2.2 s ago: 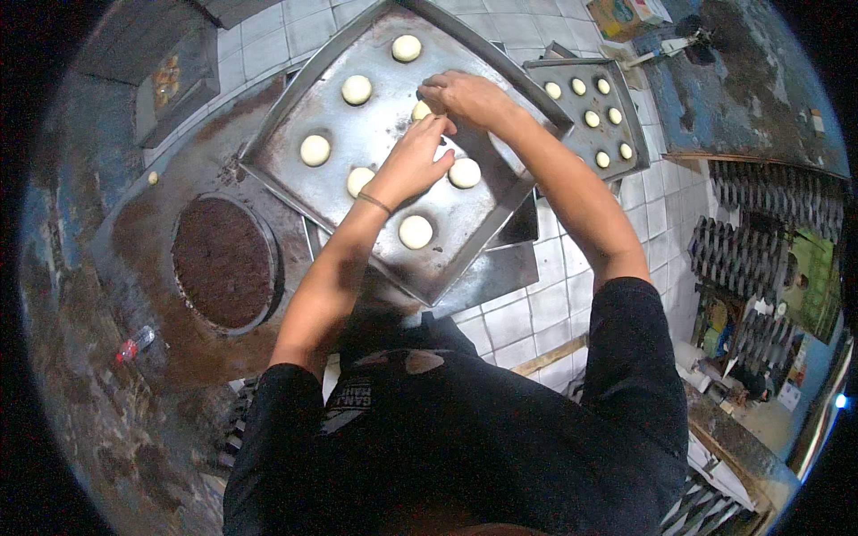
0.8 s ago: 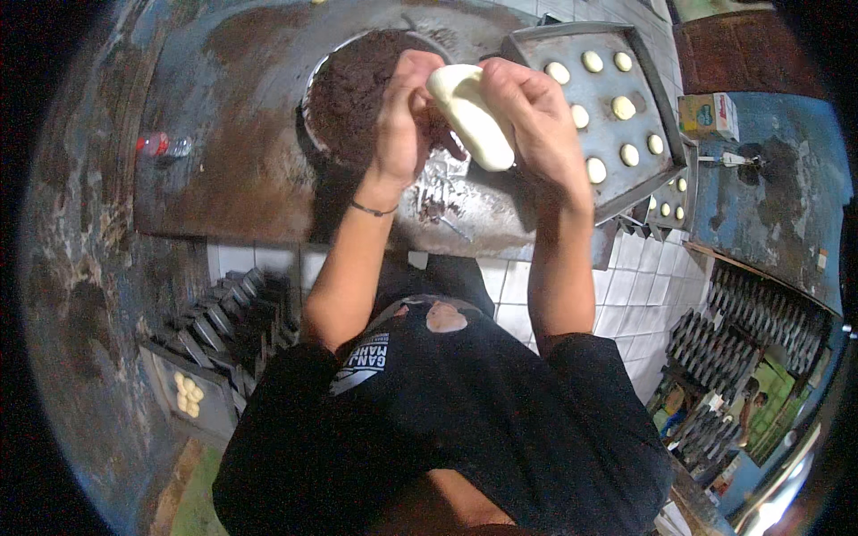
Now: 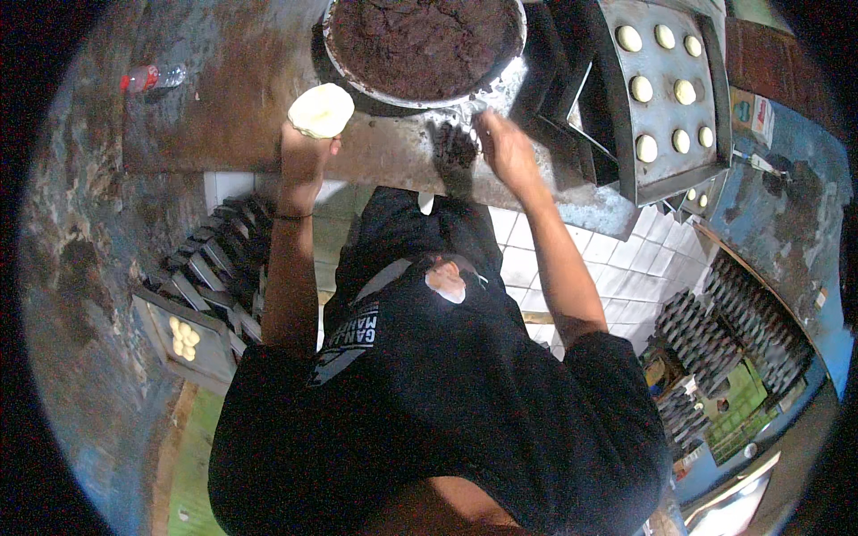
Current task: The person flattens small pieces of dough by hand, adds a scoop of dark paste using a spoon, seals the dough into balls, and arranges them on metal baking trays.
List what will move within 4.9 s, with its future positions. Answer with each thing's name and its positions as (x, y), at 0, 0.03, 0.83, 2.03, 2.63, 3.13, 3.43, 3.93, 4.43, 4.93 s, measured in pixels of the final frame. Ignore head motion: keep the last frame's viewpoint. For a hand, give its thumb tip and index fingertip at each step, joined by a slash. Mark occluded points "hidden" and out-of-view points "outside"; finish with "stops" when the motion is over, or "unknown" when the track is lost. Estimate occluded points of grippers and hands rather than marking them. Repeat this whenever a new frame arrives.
pale dough ball: (320, 110) (321, 111) (324, 117) (387, 90) (414, 93) (440, 128) (438, 130) (426, 120) (442, 130) (537, 83)
metal spoon: (476, 126) (475, 118) (449, 80) (435, 100) (490, 161) (474, 164) stops
left hand: (338, 124)/(329, 109) (341, 123)/(335, 106) (363, 122)/(346, 112) (410, 93)/(399, 74) (442, 105)/(429, 83) (441, 164)/(455, 121) (448, 141)/(456, 118) (405, 103)/(432, 82) (443, 103)/(455, 90) (591, 91)/(581, 60)
right hand: (488, 134)/(483, 117) (490, 123)/(483, 105) (469, 91)/(455, 72) (471, 139)/(457, 121) (488, 175)/(493, 167) (440, 156)/(452, 108) (458, 133)/(458, 105) (448, 143)/(449, 100) (436, 163)/(440, 100) (545, 133)/(550, 91)

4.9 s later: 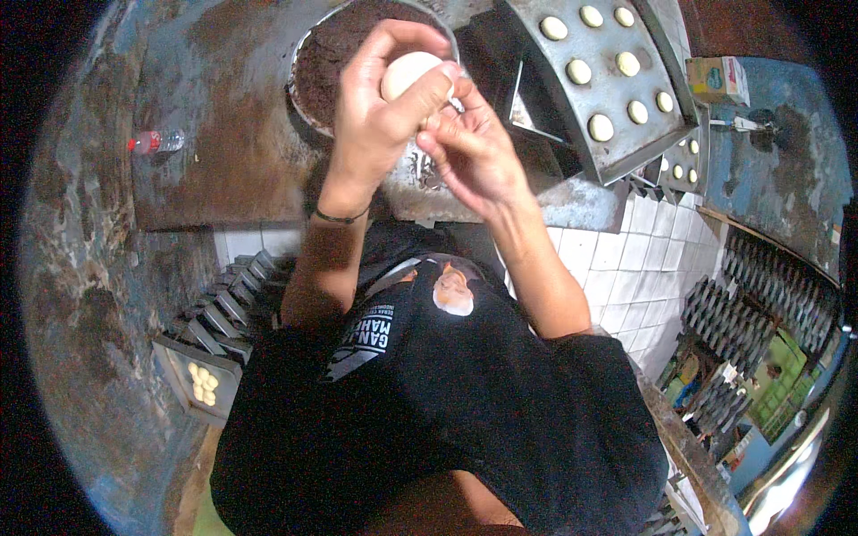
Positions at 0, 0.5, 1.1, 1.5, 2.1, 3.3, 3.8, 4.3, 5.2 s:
pale dough ball: (413, 79) (617, 72) (649, 70) (639, 54) (636, 55) (644, 55) stops
pale dough ball: (627, 63) (627, 63) (627, 63) (627, 63) (627, 63) (470, 54) (399, 129) (312, 151) (289, 159)
metal spoon: (450, 187) (450, 187) (450, 187) (450, 187) (450, 187) (450, 187) (450, 187) (449, 178) (387, 124)
left hand: (453, 68)/(440, 49) (640, 106)/(631, 33) (638, 88)/(639, 49) (588, 81)/(584, 41) (583, 73)/(579, 46) (423, 3)/(471, 25) (420, 148)/(415, 110) (330, 158)/(321, 147) (311, 164)/(297, 152)
right hand: (437, 116)/(438, 84) (587, 112)/(577, 79) (640, 78)/(642, 60) (630, 55)/(641, 44) (641, 41)/(633, 36) (479, 18)/(474, 30) (401, 73)/(401, 89) (458, 188)/(452, 176) (397, 130)/(389, 117)

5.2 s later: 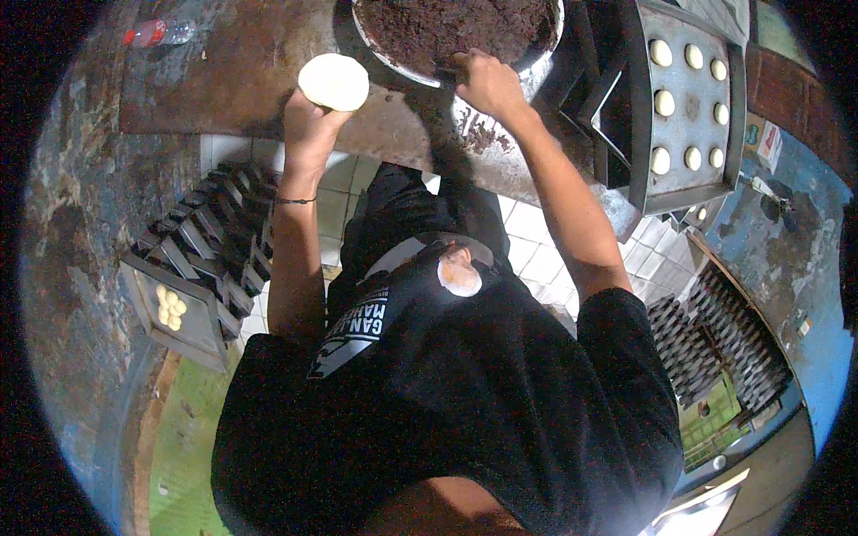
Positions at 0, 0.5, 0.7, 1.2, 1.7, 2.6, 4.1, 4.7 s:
pale dough ball: (334, 82) (377, 55) (374, 58) (414, 73) (474, 107) (462, 81) (707, 147) (677, 100)
metal spoon: (450, 70) (401, 57) (416, 66) (490, 140) (486, 154) stops
left hand: (359, 95)/(343, 74) (402, 73)/(383, 43) (396, 77)/(381, 44) (426, 97)/(433, 76) (478, 153)/(502, 108) (478, 94)/(487, 80) (731, 182)/(758, 153) (666, 103)/(672, 57)
right hand: (462, 81)/(456, 63) (448, 91)/(420, 60) (456, 115)/(433, 76) (495, 152)/(511, 135) (501, 126)/(502, 108) (505, 115)/(516, 65) (716, 207)/(723, 185) (678, 104)/(696, 89)

